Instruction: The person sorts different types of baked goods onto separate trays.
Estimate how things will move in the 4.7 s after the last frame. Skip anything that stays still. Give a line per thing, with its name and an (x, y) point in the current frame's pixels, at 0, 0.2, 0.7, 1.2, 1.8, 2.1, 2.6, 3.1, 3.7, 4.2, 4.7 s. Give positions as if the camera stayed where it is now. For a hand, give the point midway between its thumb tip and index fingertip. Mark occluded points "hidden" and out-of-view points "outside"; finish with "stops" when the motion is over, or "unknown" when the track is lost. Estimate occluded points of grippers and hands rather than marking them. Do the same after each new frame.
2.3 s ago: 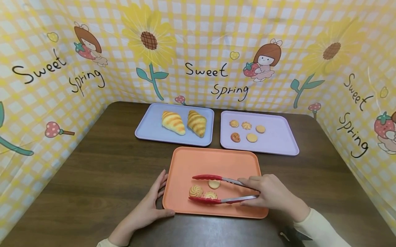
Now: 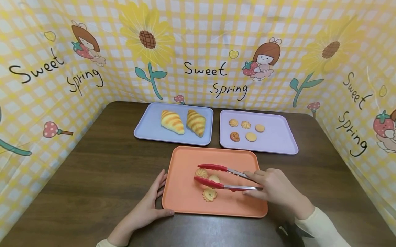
red-tipped metal tongs: (229, 179) (231, 176) (241, 164) (255, 154) (274, 146) (282, 143) (290, 141) (288, 142) (285, 143) (274, 142) (257, 159)
golden swirl cookie: (201, 174) (204, 170) (215, 156) (232, 144) (253, 134) (262, 130) (274, 128) (272, 131) stops
right hand: (236, 184) (238, 181) (247, 170) (260, 161) (278, 156) (284, 152) (290, 150) (287, 151) (286, 151) (277, 154) (263, 167)

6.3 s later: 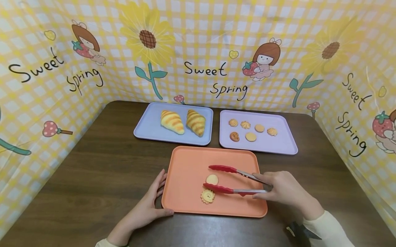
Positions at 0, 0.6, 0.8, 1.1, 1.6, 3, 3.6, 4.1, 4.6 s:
red-tipped metal tongs: (238, 182) (237, 187) (237, 187) (238, 184) (240, 187) (252, 161) (264, 148) (277, 144) (288, 140)
plain pale round cookie: (212, 180) (212, 180) (212, 180) (214, 180) (215, 179) (226, 151) (241, 137) (257, 131) (271, 128)
right hand: (244, 186) (244, 194) (244, 194) (244, 192) (247, 194) (259, 170) (269, 159) (281, 153) (290, 150)

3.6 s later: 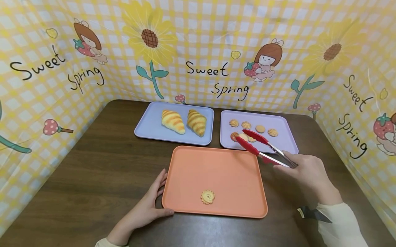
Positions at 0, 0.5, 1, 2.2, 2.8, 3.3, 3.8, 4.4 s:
red-tipped metal tongs: (265, 149) (278, 144) (289, 141) (291, 133) (291, 133) (277, 139) (257, 153) (242, 180)
plain pale round cookie: (243, 137) (258, 132) (272, 129) (280, 124) stops
right hand: (270, 160) (282, 154) (291, 151) (290, 143) (290, 143) (279, 149) (263, 162) (250, 184)

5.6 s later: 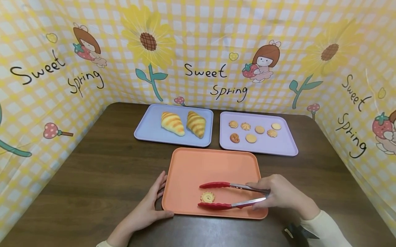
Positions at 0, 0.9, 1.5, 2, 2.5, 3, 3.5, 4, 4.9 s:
red-tipped metal tongs: (234, 196) (235, 196) (236, 191) (241, 191) (241, 191) (243, 185) (246, 174) (255, 163) (273, 151)
scalloped flower-shaped cookie: (207, 198) (208, 196) (212, 189) (212, 189) (212, 189) (213, 181) (217, 167) (229, 154) (250, 138)
right hand: (241, 196) (244, 197) (243, 194) (248, 195) (249, 196) (251, 190) (255, 181) (262, 172) (280, 162)

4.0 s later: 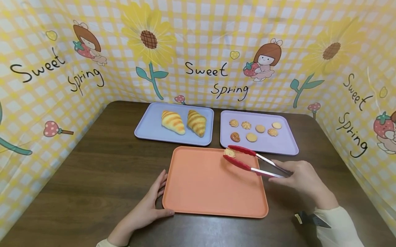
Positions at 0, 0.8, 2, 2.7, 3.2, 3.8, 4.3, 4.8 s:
red-tipped metal tongs: (256, 163) (274, 150) (287, 151) (288, 151) (293, 155) (295, 174) (296, 184) (297, 187)
scalloped flower-shaped cookie: (230, 153) (251, 137) (269, 139) stops
right hand: (263, 171) (280, 162) (288, 161) (289, 161) (295, 170) (299, 186) (299, 197) (296, 203)

